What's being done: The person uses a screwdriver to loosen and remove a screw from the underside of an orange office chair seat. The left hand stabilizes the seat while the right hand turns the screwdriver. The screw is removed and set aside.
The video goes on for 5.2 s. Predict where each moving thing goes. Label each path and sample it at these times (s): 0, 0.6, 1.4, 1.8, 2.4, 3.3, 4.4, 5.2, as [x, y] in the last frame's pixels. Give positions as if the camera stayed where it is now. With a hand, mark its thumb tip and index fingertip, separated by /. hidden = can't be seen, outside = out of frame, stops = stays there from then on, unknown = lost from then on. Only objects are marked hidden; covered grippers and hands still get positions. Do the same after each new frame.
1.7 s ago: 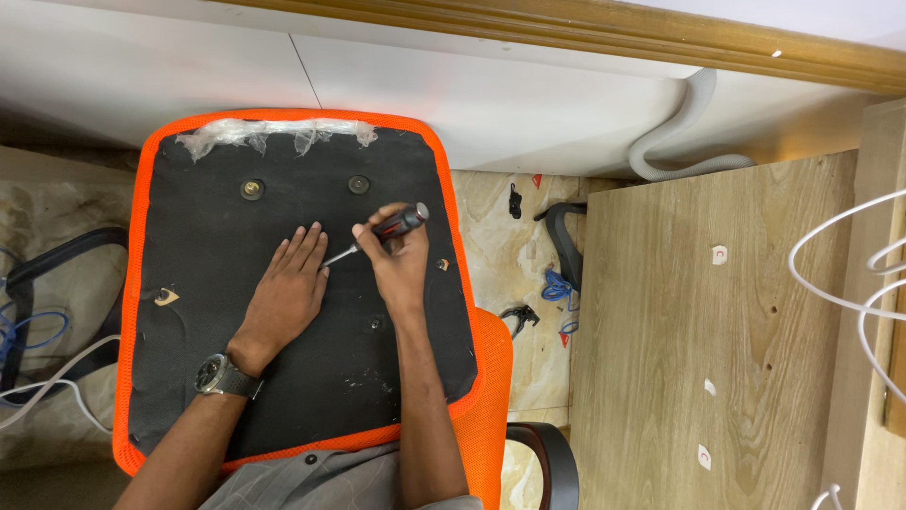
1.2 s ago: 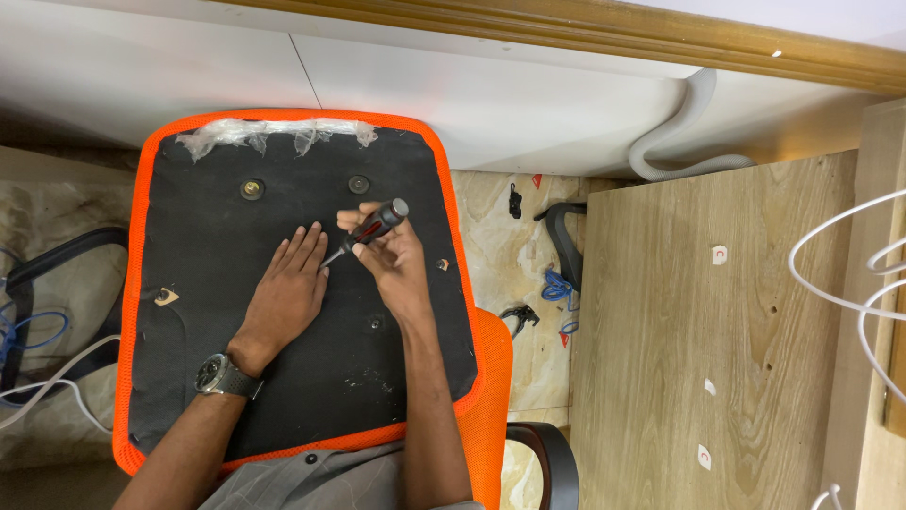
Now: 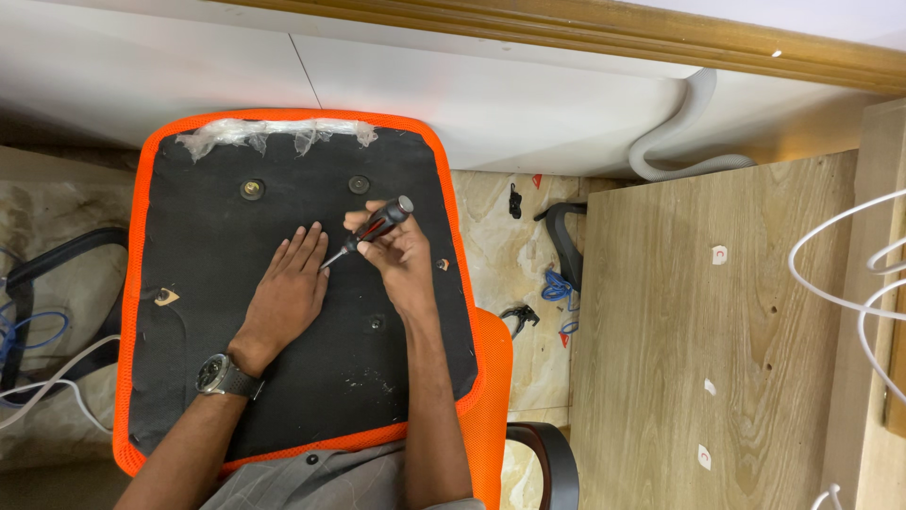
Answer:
right hand: [352, 243]/[369, 213] [355, 231]/[377, 212] [348, 228]/[371, 207] [358, 225]/[378, 207] [345, 242]/[360, 210] [351, 234]/[374, 215] [343, 235]/[366, 212] [341, 231]/[367, 212]

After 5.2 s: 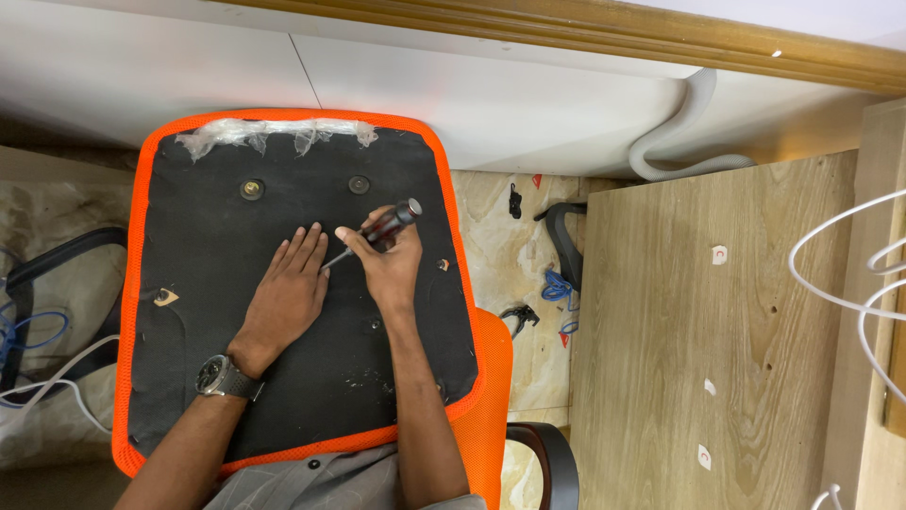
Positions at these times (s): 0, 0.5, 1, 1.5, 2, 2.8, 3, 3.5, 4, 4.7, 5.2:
black and red screwdriver: [375, 231] [367, 221] [356, 223] [357, 223] [351, 226] [351, 227] [352, 226] [366, 228] [356, 221] [364, 220] [364, 211]
left hand: [327, 271]/[322, 237] [326, 272]/[323, 238] [326, 274]/[322, 238] [282, 349]/[280, 304] [285, 347]/[279, 304] [210, 465]/[199, 421] [234, 395]/[217, 369] [290, 284]/[296, 255] [321, 246]/[331, 226] [336, 225]/[351, 208] [343, 226]/[361, 191]
right hand: [340, 232]/[366, 212] [335, 239]/[351, 210] [330, 240]/[343, 210] [333, 231]/[349, 207] [323, 231]/[340, 215] [336, 236]/[344, 200] [340, 237]/[347, 198] [356, 225]/[371, 199] [350, 234]/[363, 196] [339, 223]/[355, 208] [348, 222]/[365, 188]

